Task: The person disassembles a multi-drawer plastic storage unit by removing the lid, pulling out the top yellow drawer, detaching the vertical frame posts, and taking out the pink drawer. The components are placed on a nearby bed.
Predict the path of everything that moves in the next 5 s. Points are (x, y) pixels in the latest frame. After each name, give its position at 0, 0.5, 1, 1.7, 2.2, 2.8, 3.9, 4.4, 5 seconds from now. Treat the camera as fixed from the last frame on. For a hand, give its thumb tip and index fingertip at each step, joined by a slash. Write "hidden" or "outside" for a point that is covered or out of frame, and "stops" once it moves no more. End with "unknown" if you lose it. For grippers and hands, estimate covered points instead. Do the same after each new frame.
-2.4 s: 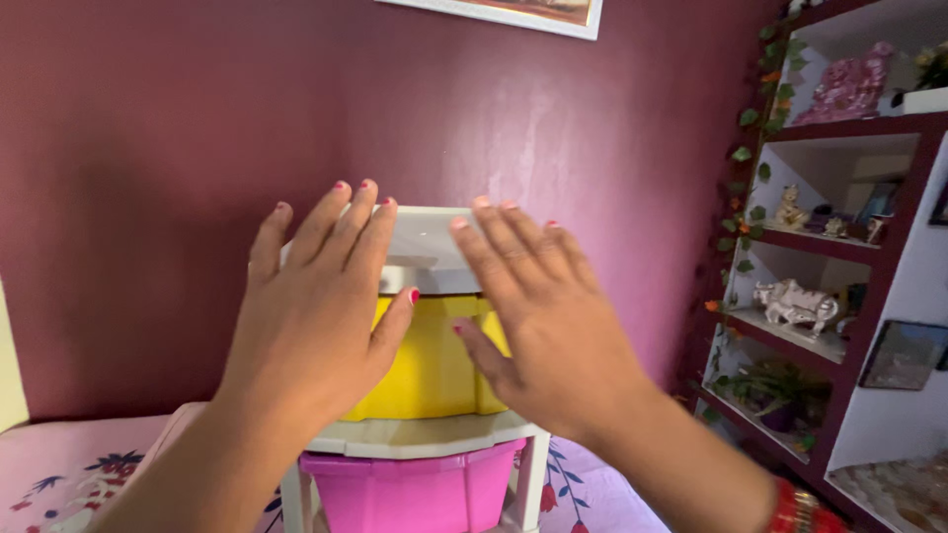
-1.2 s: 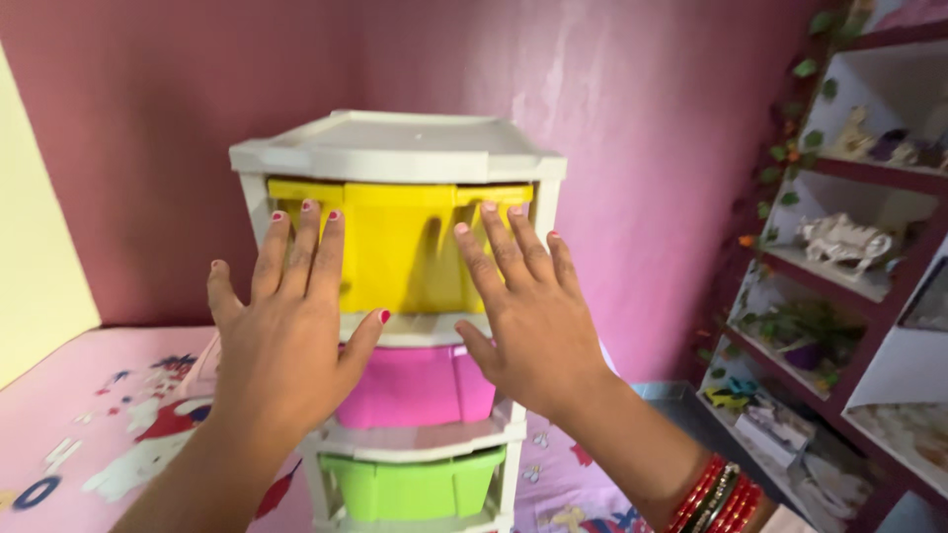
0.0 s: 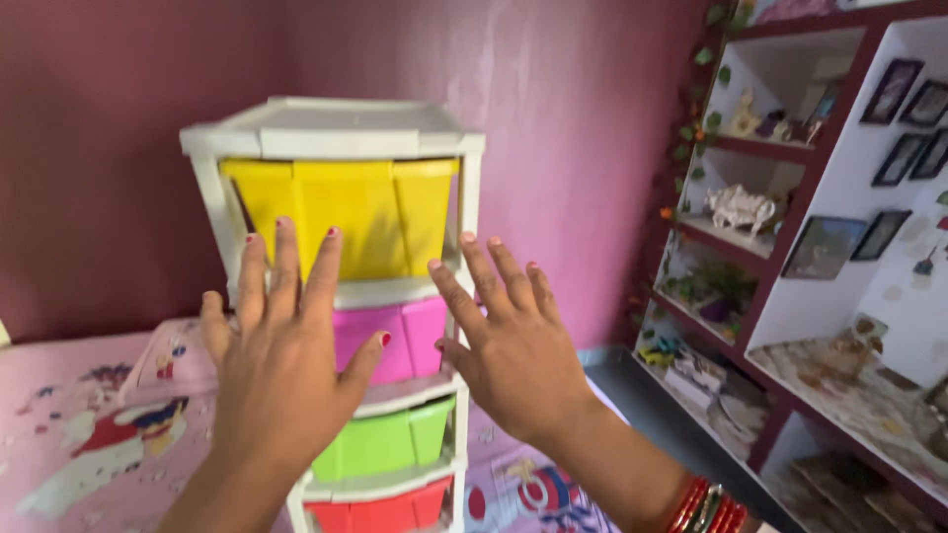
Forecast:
white plastic lid: (344, 127) (344, 127) (344, 127) (344, 127) (242, 129) (248, 135) (259, 138) (252, 143) (215, 158)
left hand: (381, 340)/(327, 236) (385, 267)/(337, 157) (378, 226)/(344, 133) (379, 200)/(373, 143) (376, 201)/(374, 163) (376, 195)/(377, 168) (356, 189)/(391, 155) (356, 185)/(386, 147) (365, 164)/(354, 105)
right hand: (438, 346)/(437, 262) (403, 281)/(397, 200) (390, 243)/(373, 169) (387, 235)/(391, 160) (381, 223)/(411, 163) (404, 200)/(382, 184) (396, 188)/(388, 199) (397, 189)/(393, 204) (385, 152)/(407, 135)

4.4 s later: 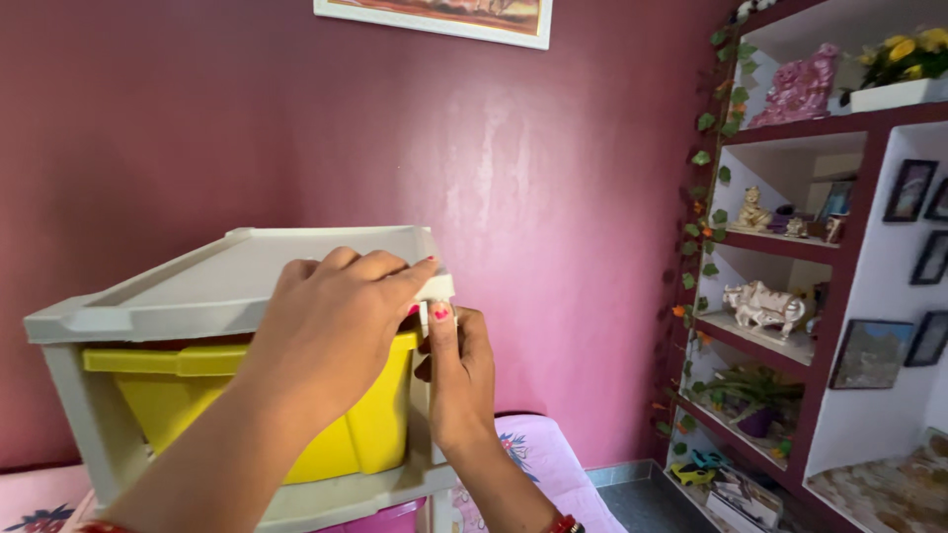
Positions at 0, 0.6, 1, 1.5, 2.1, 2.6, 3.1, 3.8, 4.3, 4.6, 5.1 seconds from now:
white plastic lid: (267, 275) (208, 290) (286, 327) (286, 327) (286, 327) (264, 313) (267, 307) (264, 305) (224, 347) stops
left hand: (396, 312)/(431, 260) (402, 281)/(384, 210) (413, 280)/(409, 219) (448, 280)/(426, 226) (464, 315)/(430, 221) (464, 307)/(431, 254) (453, 300)/(437, 289) (459, 305)/(417, 268) (446, 259)/(404, 194) (357, 234)/(405, 203) (288, 212)/(235, 105)
right hand: (439, 308)/(428, 323) (437, 269)/(448, 242) (421, 283)/(430, 236) (464, 300)/(459, 252) (450, 320)/(471, 262) (444, 304)/(465, 255) (436, 280)/(419, 266) (421, 298)/(424, 277) (440, 277)/(453, 192) (350, 254)/(364, 147) (250, 274)/(249, 149)

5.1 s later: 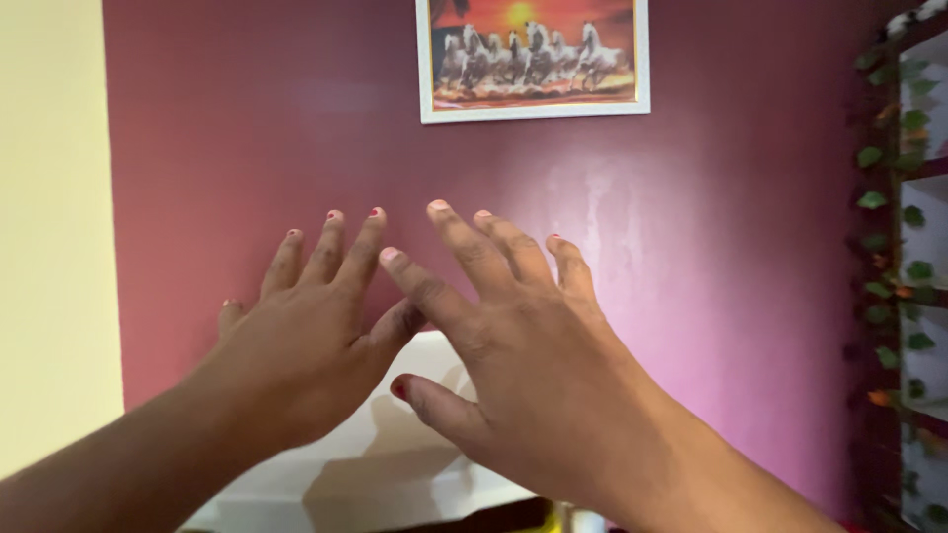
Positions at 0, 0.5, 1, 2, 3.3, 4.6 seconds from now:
white plastic lid: (378, 452) (378, 452) (378, 452) (561, 298) (595, 275) (601, 272)
left hand: (428, 310)/(373, 211) (416, 377)/(371, 277) (408, 407)/(388, 401) (512, 377)/(561, 368) (558, 357)/(634, 353) (595, 357)/(618, 367)
right hand: (404, 387)/(399, 255) (411, 430)/(383, 283) (396, 483)/(375, 331) (494, 406)/(504, 363) (537, 377)/(549, 303) (590, 342)/(595, 286)

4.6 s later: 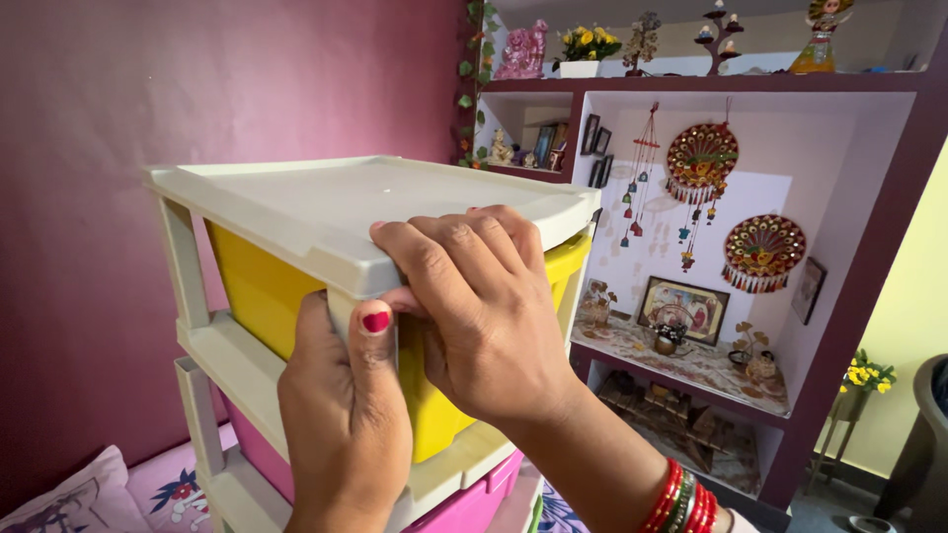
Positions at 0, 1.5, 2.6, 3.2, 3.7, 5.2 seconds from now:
white plastic lid: (382, 204) (390, 214) (358, 94) (330, 222) (260, 279) (261, 348)
left hand: (375, 307)/(374, 306) (316, 323)/(340, 278) (360, 392)/(341, 300) (344, 377)/(304, 294) (192, 322)/(82, 276) (164, 324)/(100, 196)
right hand: (378, 293)/(385, 224) (345, 301)/(381, 236) (461, 27)/(462, 26) (367, 276)/(383, 225) (237, 399)/(305, 281) (101, 367)/(117, 272)

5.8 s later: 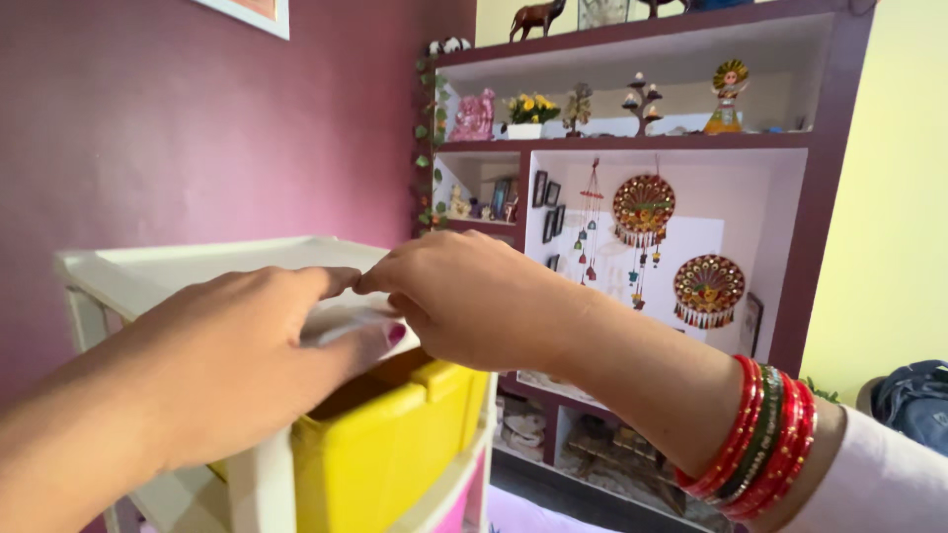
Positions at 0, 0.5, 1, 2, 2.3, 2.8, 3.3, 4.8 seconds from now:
white plastic lid: (244, 269) (349, 262) (298, 276) outside outside hidden hidden outside
left hand: (373, 346)/(361, 316) (395, 341)/(366, 315) (303, 353)/(291, 294) outside outside unknown
right hand: (412, 305)/(368, 292) (456, 332)/(410, 283) (378, 343)/(343, 290) (124, 343)/(70, 252) outside unknown

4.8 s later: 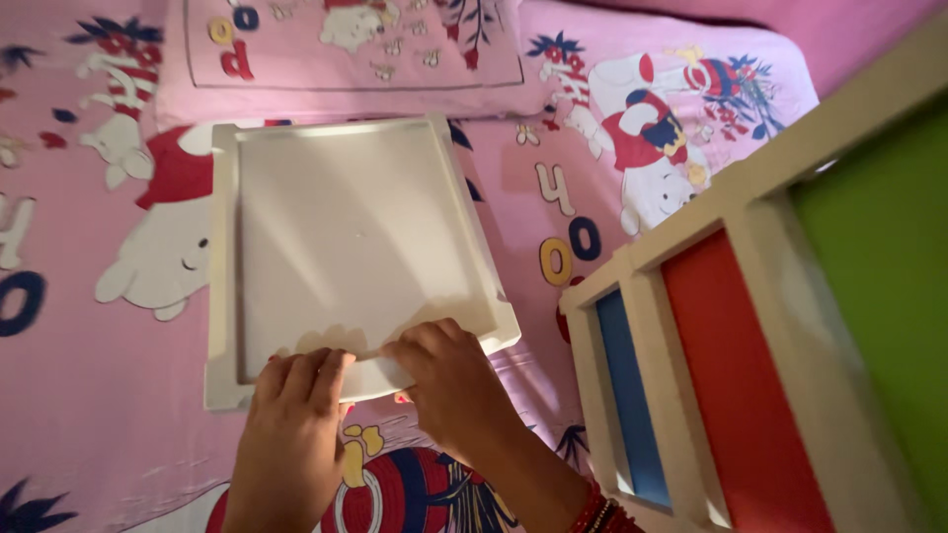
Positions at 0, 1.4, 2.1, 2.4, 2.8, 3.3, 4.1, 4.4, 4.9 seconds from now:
white plastic lid: (355, 249) (377, 273) (405, 452) (405, 452) (405, 452) (405, 452) hidden hidden hidden
left hand: (337, 415)/(340, 350) (352, 395)/(362, 352) (427, 409)/(341, 295) unknown
right hand: (405, 394)/(387, 352) (416, 387)/(397, 350) (458, 450)/(441, 357) unknown

